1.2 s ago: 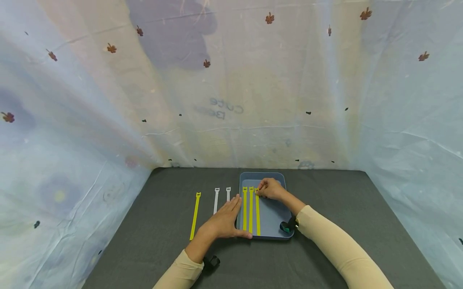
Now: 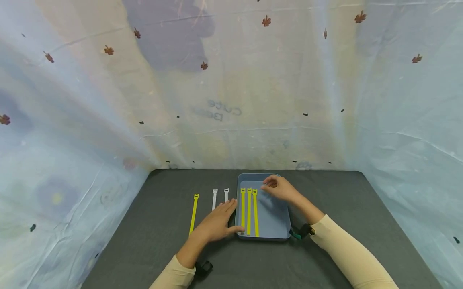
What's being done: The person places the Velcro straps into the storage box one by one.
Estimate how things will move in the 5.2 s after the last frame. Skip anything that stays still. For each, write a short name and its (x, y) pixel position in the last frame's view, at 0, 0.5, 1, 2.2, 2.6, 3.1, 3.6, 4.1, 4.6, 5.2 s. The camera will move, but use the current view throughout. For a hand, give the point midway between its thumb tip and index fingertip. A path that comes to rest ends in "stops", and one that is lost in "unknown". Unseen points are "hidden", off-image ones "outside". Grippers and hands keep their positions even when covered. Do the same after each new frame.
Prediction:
left hand: (238, 216) (218, 204) (202, 200) (193, 199) (192, 200) (192, 201) (193, 199) (193, 198) (195, 199) (201, 195)
right hand: (260, 186) (268, 192) (273, 201) (278, 219) unknown

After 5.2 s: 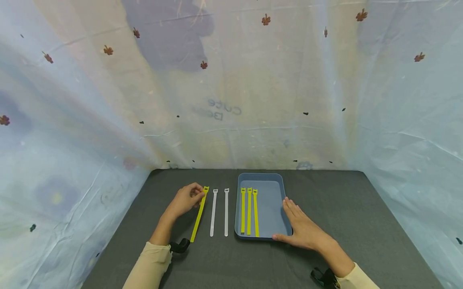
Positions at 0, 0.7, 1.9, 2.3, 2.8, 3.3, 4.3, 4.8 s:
yellow Velcro strap: (199, 214) (216, 203) (255, 199) (262, 201) (267, 203) (272, 206) (277, 211) (278, 212)
left hand: (201, 195) (213, 183) (251, 180) (258, 181) (264, 183) (269, 187) (271, 196) (270, 195)

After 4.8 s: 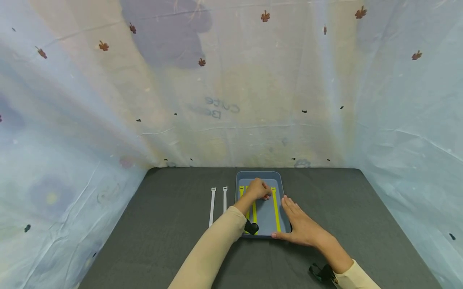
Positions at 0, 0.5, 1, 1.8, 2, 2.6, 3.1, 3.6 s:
left hand: (268, 193) (262, 187) (246, 183) (215, 182) (211, 183) (209, 189) stops

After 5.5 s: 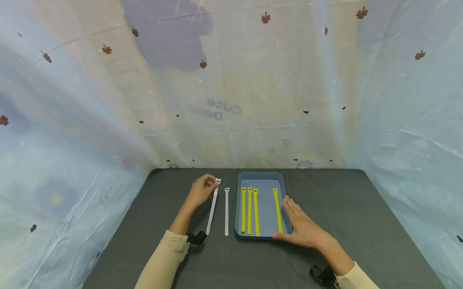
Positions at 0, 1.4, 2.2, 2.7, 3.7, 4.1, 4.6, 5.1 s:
white Velcro strap: (213, 206) (231, 187) (254, 190) (265, 205) (265, 200) (267, 206) (270, 208) (271, 209)
left hand: (214, 184) (229, 171) (252, 178) (263, 187) (261, 178) (263, 183) (266, 187) (266, 190)

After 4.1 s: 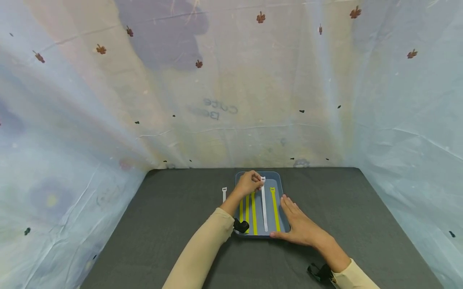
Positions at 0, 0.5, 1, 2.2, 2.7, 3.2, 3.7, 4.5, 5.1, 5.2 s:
left hand: (260, 183) (263, 186) (263, 190) (263, 192) (262, 191) (255, 185) (241, 182) (222, 185) (221, 190) (221, 190)

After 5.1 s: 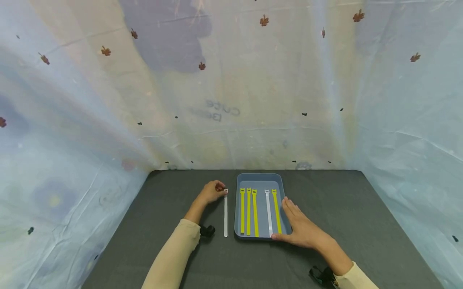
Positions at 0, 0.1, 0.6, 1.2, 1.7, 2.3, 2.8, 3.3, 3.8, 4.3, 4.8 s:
white Velcro strap: (226, 213) (226, 213) (223, 214) (224, 213) (226, 214) (226, 213) (227, 215) (226, 214) (225, 213) (227, 208) (237, 203)
left hand: (223, 191) (223, 191) (223, 193) (223, 194) (223, 192) (224, 190) (223, 191) (223, 190) (222, 187) (222, 183) (224, 176)

